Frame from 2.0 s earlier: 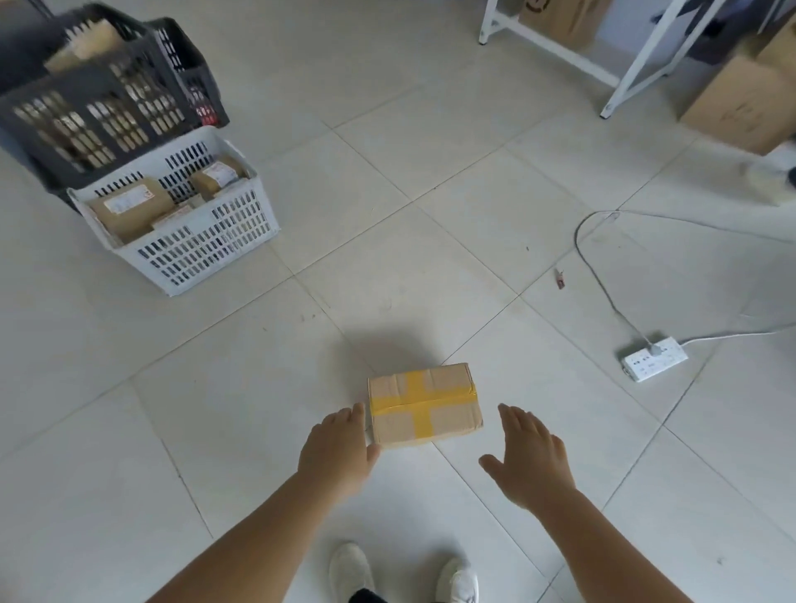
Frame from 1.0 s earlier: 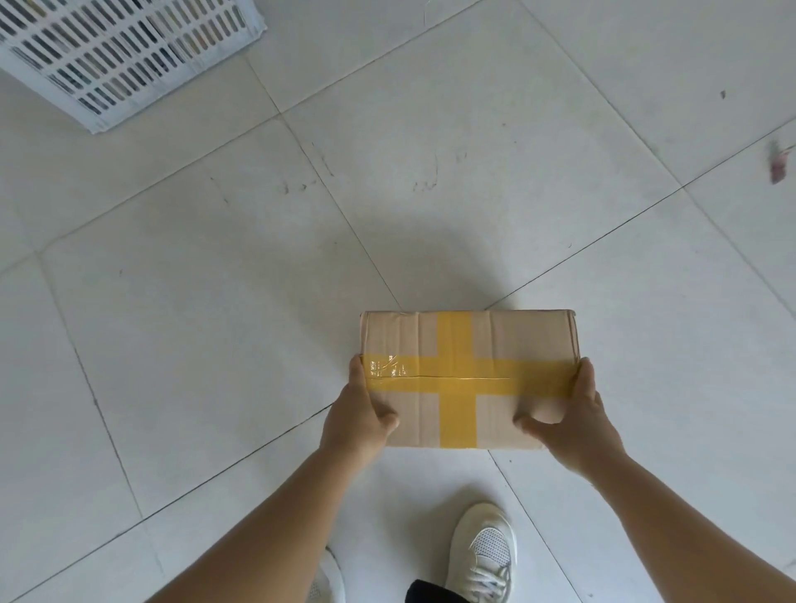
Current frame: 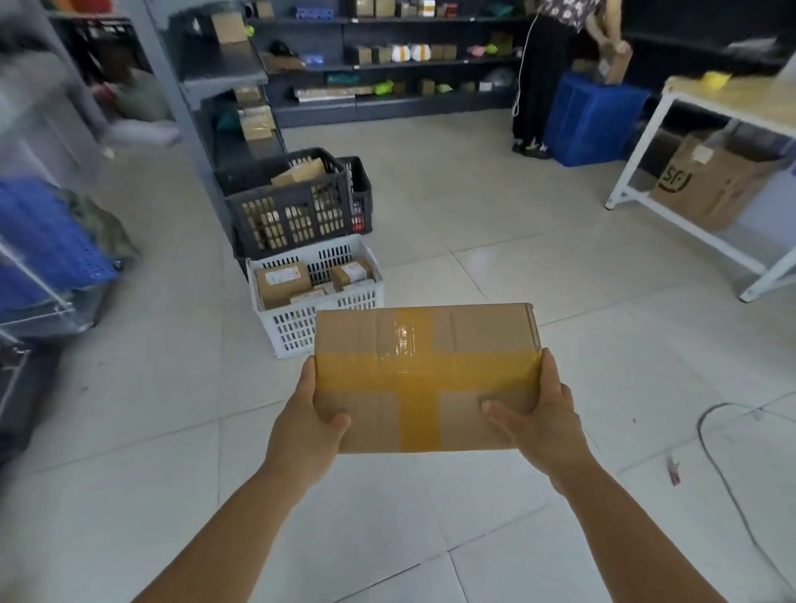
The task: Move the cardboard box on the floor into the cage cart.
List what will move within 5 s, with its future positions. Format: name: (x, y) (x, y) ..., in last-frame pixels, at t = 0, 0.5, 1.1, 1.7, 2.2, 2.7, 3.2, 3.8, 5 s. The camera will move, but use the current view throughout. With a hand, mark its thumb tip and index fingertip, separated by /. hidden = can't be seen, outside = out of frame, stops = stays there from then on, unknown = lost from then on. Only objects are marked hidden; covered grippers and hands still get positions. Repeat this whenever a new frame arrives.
cardboard box with yellow tape: (427, 377) outside hidden hidden hidden hidden hidden hidden hidden
left hand: (344, 409)/(316, 348) outside unknown
right hand: (483, 400)/(546, 346) (138, 290)/(241, 172) unknown

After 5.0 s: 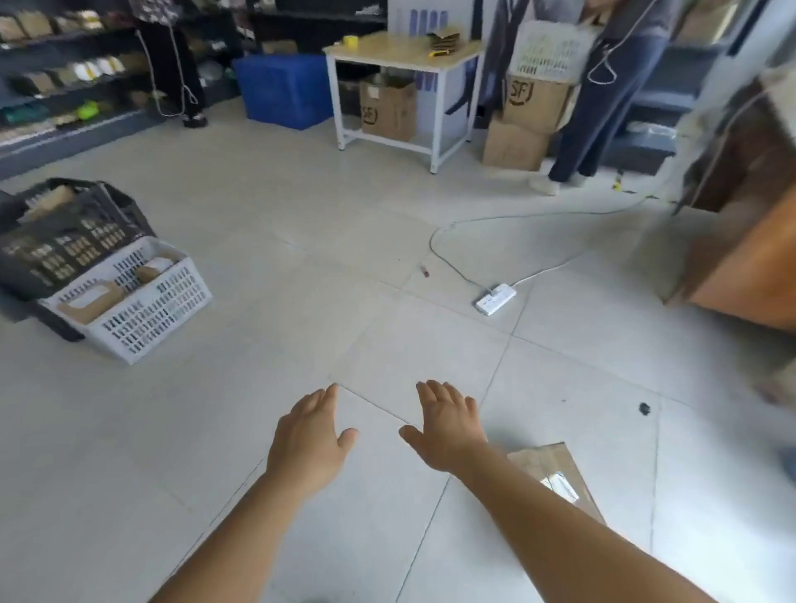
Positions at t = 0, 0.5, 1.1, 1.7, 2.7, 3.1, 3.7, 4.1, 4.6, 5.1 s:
cardboard box with white label and handwriting: (556, 485) (556, 485) (556, 485) (559, 507) (585, 416) (560, 315) (386, 208) (161, 219) hidden hidden
left hand: (353, 416)/(332, 372) (507, 425)/(501, 385) (531, 448)/(532, 418) (523, 470)/(524, 442) (531, 408)/(530, 376) (496, 325)/(484, 286) (325, 262)/(294, 226) (88, 341)/(13, 297) unknown
right hand: (400, 421)/(420, 378) (570, 462)/(600, 447) (588, 514)/(625, 515) (555, 536)/(595, 556) (601, 460)/(656, 461) (594, 357)/(650, 335) (438, 236)/(470, 191) (256, 229)/(284, 142) outside unknown

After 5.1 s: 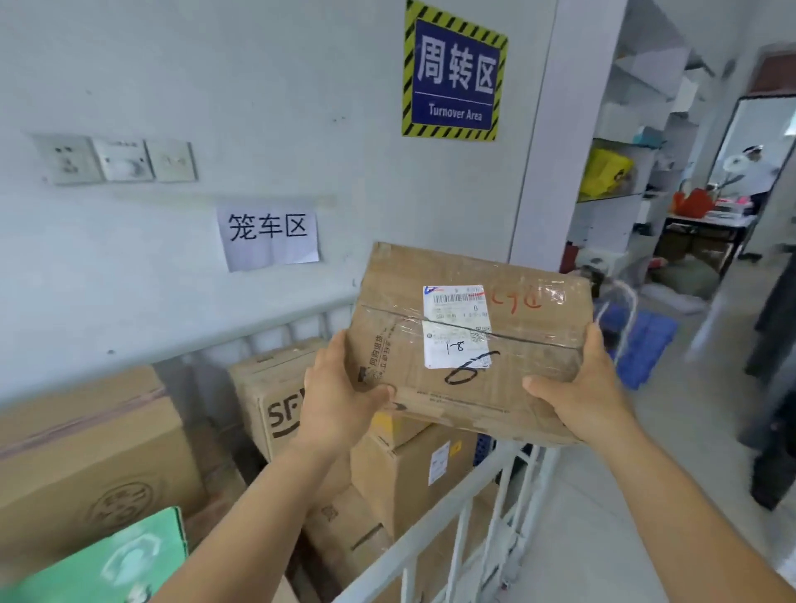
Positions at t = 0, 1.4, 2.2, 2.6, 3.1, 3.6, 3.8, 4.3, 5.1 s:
cardboard box with white label and handwriting: (468, 342) (251, 452) (297, 478) (276, 524) (227, 589) (244, 586) (246, 586) (245, 586) (217, 548)
left hand: (394, 391)/(366, 341) (187, 512)/(134, 496) (274, 538)/(224, 546) (284, 584)/(223, 578) outside outside outside outside (333, 415)/(305, 396)
right hand: (523, 380)/(573, 328) (288, 430)/(303, 396) (324, 440)/(325, 406) (303, 467)/(290, 433) (260, 509)/(239, 479) (274, 558)/(284, 492) (269, 577)/(277, 507) (266, 561)/(264, 506) (353, 389)/(369, 366)

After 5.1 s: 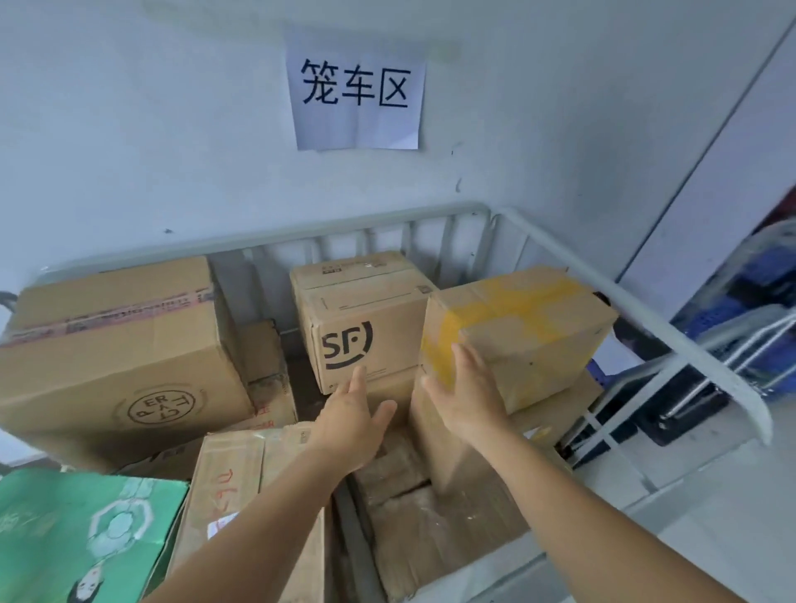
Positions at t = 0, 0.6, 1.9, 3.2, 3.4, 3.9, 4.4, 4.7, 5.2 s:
cardboard box with yellow tape: (520, 336) (529, 328) (486, 274) (448, 296) (451, 294) (455, 287) stops
left hand: (391, 397)/(359, 355) (484, 324)/(432, 286) (498, 268)/(464, 266) (418, 308)/(412, 279) (418, 299)/(415, 275) (424, 307)/(408, 282) (377, 341)/(353, 311) (319, 389)/(285, 354) (228, 402)/(184, 379)
right hand: (426, 368)/(455, 334) (525, 321)/(577, 299) (514, 257)/(522, 247) (469, 303)/(456, 272) (469, 297)/(455, 269) (450, 297)/(442, 263) (402, 326)/(398, 292) (356, 369)/(356, 332) (282, 375)/(288, 338)

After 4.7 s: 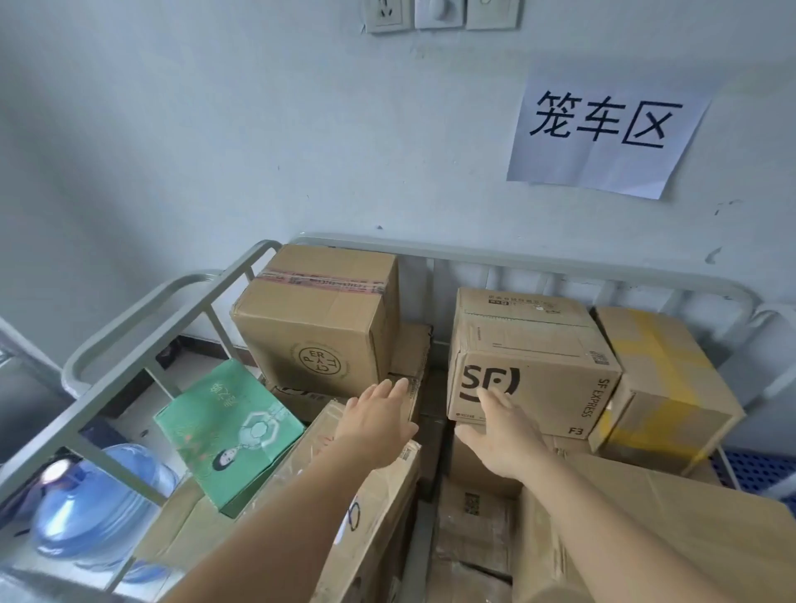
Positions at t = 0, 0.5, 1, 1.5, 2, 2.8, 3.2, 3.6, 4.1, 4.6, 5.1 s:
cardboard box with pink printed tape: (320, 317) (320, 317) (320, 317) (326, 308) (335, 304) (341, 329) (342, 335) (342, 341) (338, 316) (339, 323) (335, 317)
left hand: (415, 416)/(403, 368) (345, 385)/(327, 350) (289, 329)/(270, 305) (279, 302)/(253, 284) (284, 308)/(248, 280) (277, 357)/(247, 329) (280, 366)/(250, 340) (276, 373)/(247, 353) (276, 273)/(259, 274) (291, 250)/(276, 255) (265, 249)/(255, 264)
right hand: (457, 418)/(478, 380) (390, 386)/(414, 355) (346, 333)/(377, 316) (352, 308)/(388, 303) (363, 324)/(380, 315) (360, 345)/(386, 339) (379, 342)/(390, 342) (378, 354)/(392, 354) (375, 263)/(414, 271) (392, 246)/(411, 256) (399, 258)/(404, 266)

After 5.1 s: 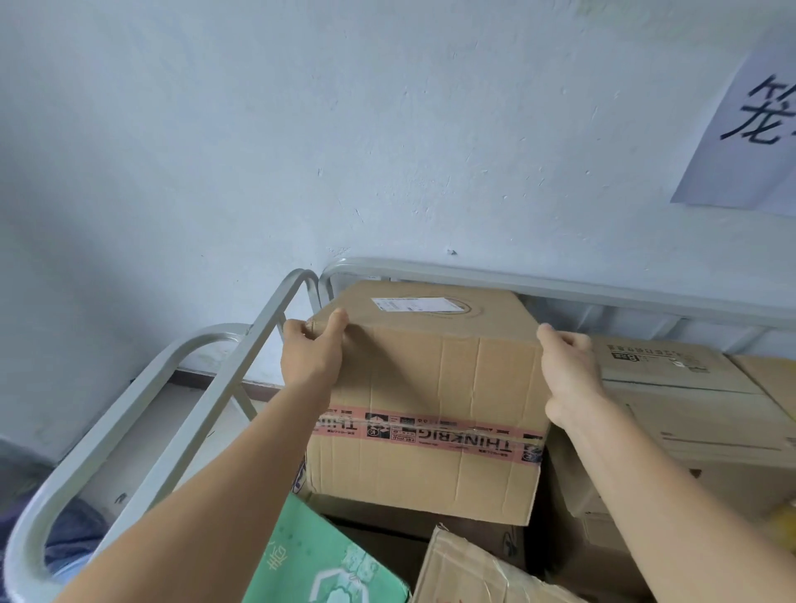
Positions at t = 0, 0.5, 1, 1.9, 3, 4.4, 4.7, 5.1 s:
cardboard box with white label and handwriting: (485, 574) (485, 574) (485, 574) (485, 574) (485, 574) outside outside outside
cardboard box with pink printed tape: (429, 398) (423, 399) (404, 388) (398, 365) (399, 369) (398, 380) stops
green printed box: (323, 559) (323, 559) (323, 559) (323, 559) (323, 559) outside outside outside
left hand: (338, 312)/(321, 333) (340, 409)/(315, 398) (316, 400)/(289, 376) (316, 384)/(300, 365) (337, 416)/(313, 388) outside/(224, 586) outside/(230, 571) outside/(300, 591)
right hand: (546, 325)/(547, 333) (522, 439)/(532, 414) (495, 425)/(509, 397) (486, 405)/(503, 378) (483, 457)/(515, 427) outside/(514, 591) outside outside

